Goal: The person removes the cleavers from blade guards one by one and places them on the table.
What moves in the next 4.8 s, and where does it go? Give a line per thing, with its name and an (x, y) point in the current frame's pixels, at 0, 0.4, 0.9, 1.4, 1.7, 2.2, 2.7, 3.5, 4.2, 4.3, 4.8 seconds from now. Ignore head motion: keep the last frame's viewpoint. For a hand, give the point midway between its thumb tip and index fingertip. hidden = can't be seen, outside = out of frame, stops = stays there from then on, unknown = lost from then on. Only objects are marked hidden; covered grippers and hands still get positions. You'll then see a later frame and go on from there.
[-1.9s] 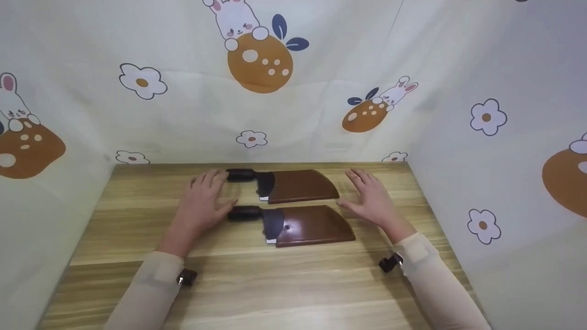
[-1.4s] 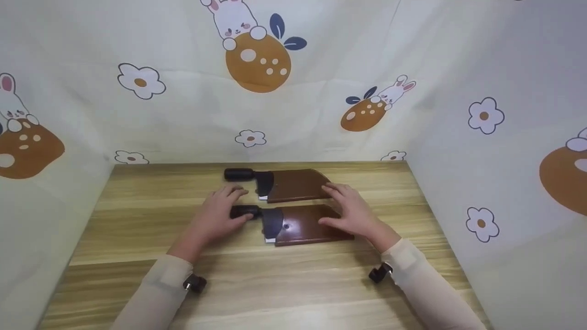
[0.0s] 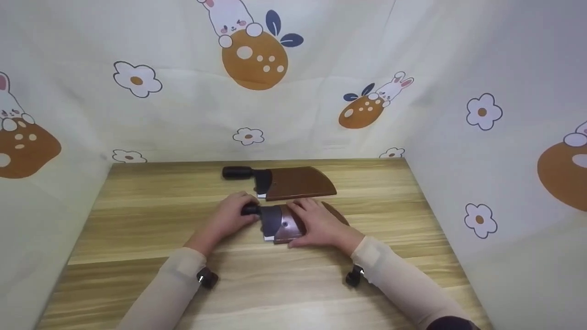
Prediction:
brown leather blade guard: (311, 223) (311, 222) (312, 217) (314, 216) (314, 217) (320, 216) (320, 216) (322, 214) (328, 214) stops
left hand: (255, 213) (254, 211) (253, 207) (253, 207) (254, 206) (250, 206) (250, 206) (246, 205) (240, 206) stops
right hand: (284, 226) (284, 224) (284, 219) (286, 219) (287, 218) (292, 218) (292, 217) (296, 217) (300, 218) stops

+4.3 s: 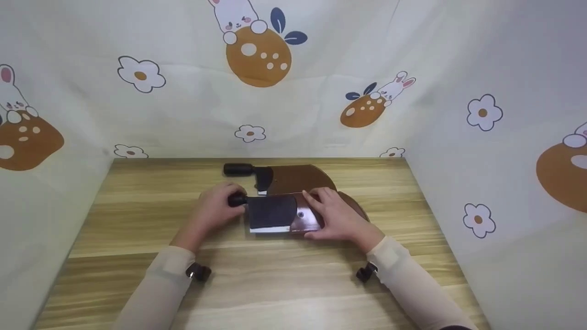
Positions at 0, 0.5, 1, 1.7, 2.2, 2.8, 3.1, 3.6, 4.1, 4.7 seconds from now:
black-handled cleaver: (265, 212) (265, 211) (263, 211) (257, 211) (251, 211) (242, 211) (237, 212) (233, 213) (233, 219) (234, 219)
brown leather blade guard: (328, 212) (333, 211) (337, 211) (343, 210) (348, 210) (360, 207) (365, 206) (366, 206) (362, 212) (359, 215)
left hand: (241, 204) (241, 203) (238, 203) (231, 202) (225, 203) (215, 202) (211, 203) (206, 203) (207, 209) (207, 209)
right hand: (301, 216) (305, 215) (309, 215) (314, 214) (320, 213) (334, 211) (340, 209) (343, 208) (339, 215) (336, 218)

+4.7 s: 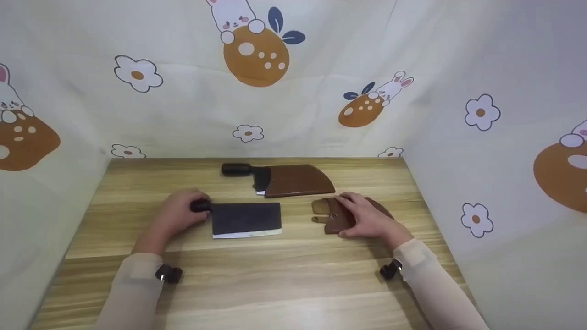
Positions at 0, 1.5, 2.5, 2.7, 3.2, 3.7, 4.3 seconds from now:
left hand: (205, 210) (225, 188) (247, 171) (248, 171) (247, 172) (247, 171) (247, 165)
right hand: (334, 218) (321, 199) (282, 183) (278, 183) (273, 185) (273, 184) (275, 177)

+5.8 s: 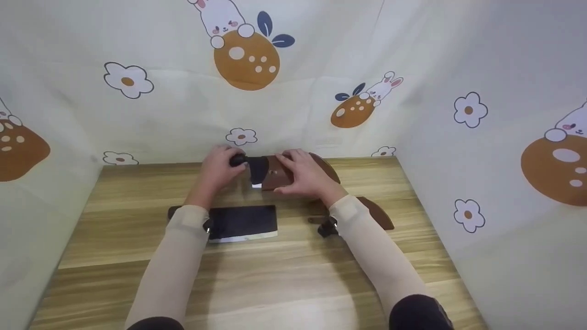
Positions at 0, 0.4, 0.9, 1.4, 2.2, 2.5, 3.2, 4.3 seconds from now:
black-handled cleaver: (260, 169) (260, 168) (261, 169) (261, 169) (262, 171) (262, 171) (250, 173) (235, 174)
brown leather blade guard: (300, 172) (301, 172) (302, 172) (301, 173) (302, 175) (302, 175) (316, 174) (335, 170)
left hand: (241, 162) (243, 162) (243, 163) (243, 164) (245, 164) (242, 164) (227, 165) (208, 167)
right hand: (271, 175) (273, 176) (274, 176) (274, 177) (276, 180) (278, 179) (289, 178) (311, 173)

